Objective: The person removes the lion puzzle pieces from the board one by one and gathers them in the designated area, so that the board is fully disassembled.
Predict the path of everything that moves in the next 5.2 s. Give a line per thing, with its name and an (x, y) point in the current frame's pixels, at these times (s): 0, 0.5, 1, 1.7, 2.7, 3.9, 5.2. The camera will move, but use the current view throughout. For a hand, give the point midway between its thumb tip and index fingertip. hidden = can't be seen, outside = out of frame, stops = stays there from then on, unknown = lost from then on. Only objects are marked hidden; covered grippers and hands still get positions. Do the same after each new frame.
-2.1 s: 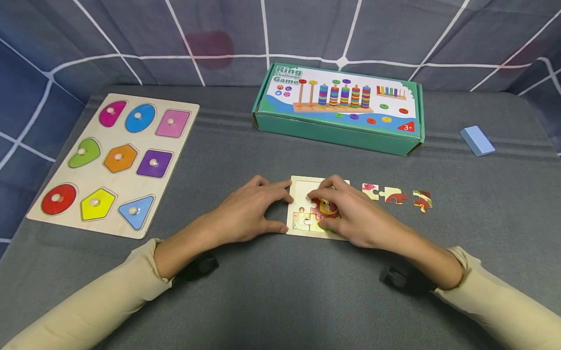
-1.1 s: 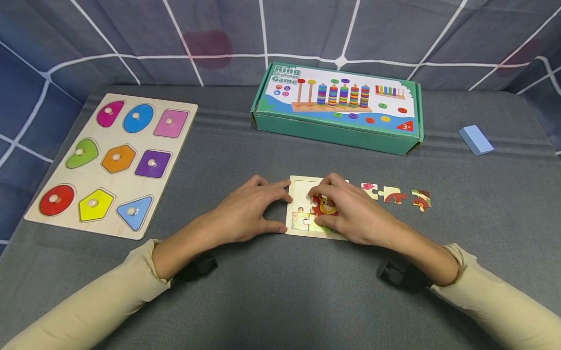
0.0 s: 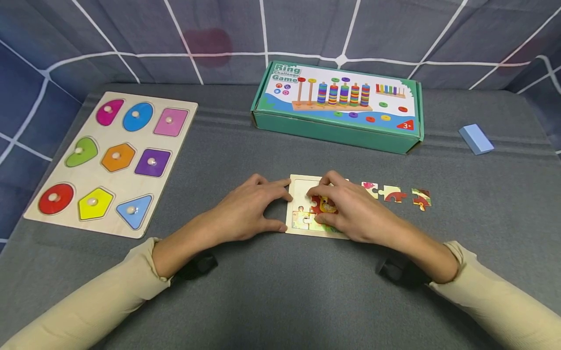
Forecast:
lion face puzzle piece with red mane: (324, 205) (327, 202) (332, 202) (366, 208) (386, 217) (396, 221) (395, 219)
right hand: (309, 209) (313, 206) (323, 205) (351, 209) (382, 221) (389, 224) (376, 218)

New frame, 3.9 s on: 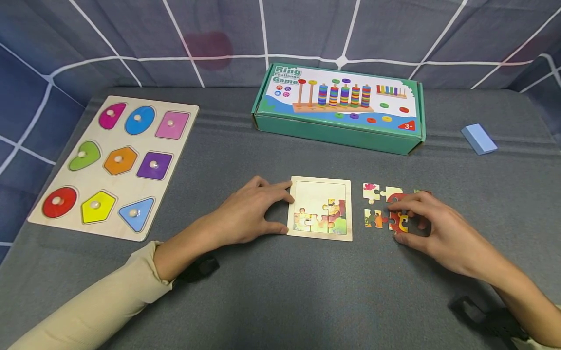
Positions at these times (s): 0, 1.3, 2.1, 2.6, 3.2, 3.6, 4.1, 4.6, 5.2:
right hand: (391, 225) (378, 219) (327, 216) (327, 212) (327, 212) (328, 214) (330, 209) (332, 205) (339, 211)

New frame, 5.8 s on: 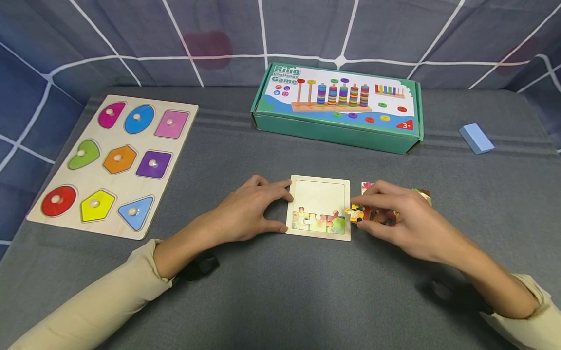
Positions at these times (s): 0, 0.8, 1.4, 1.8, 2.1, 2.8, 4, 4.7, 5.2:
yellow and red lion puzzle piece: (358, 214) (382, 219) (406, 222) (420, 224) stops
right hand: (356, 216) (381, 224) (408, 229) (420, 226) (421, 225) (420, 227) (328, 224) (298, 222) (299, 223)

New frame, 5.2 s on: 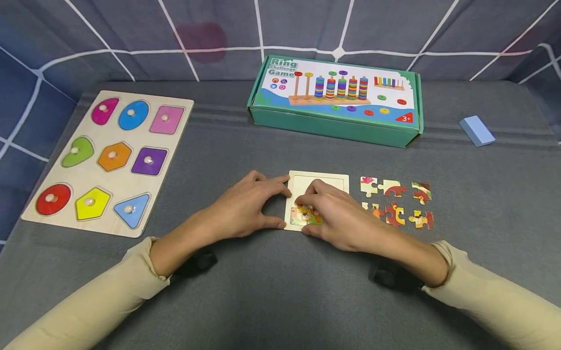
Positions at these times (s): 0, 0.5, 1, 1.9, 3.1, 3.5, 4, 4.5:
orange and green corner puzzle piece: (302, 213) (302, 214) (301, 214) (314, 215) (346, 219) (358, 229) (369, 239) (372, 240)
right hand: (297, 220) (296, 219) (295, 219) (307, 219) (343, 224) (355, 234) (366, 245) (369, 245)

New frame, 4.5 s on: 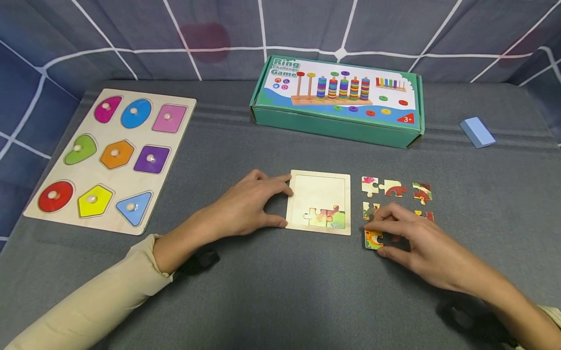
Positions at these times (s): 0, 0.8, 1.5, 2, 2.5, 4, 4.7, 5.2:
green edge puzzle piece with lion paws: (317, 218) (317, 218) (317, 218) (317, 218) (318, 219) (318, 218) (326, 221) (339, 224)
right hand: (370, 244) (371, 247) (364, 240) (329, 229) (318, 227) (315, 223) (320, 223) (333, 227)

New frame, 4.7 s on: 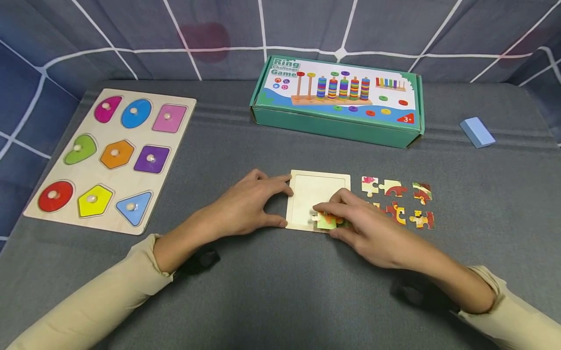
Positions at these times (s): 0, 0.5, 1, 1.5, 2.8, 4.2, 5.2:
green edge puzzle piece with lion paws: (326, 221) (339, 224) (349, 228) (362, 234) (402, 245) (401, 244) hidden
right hand: (320, 223) (333, 227) (342, 232) (357, 239) (397, 252) (398, 243) (334, 228)

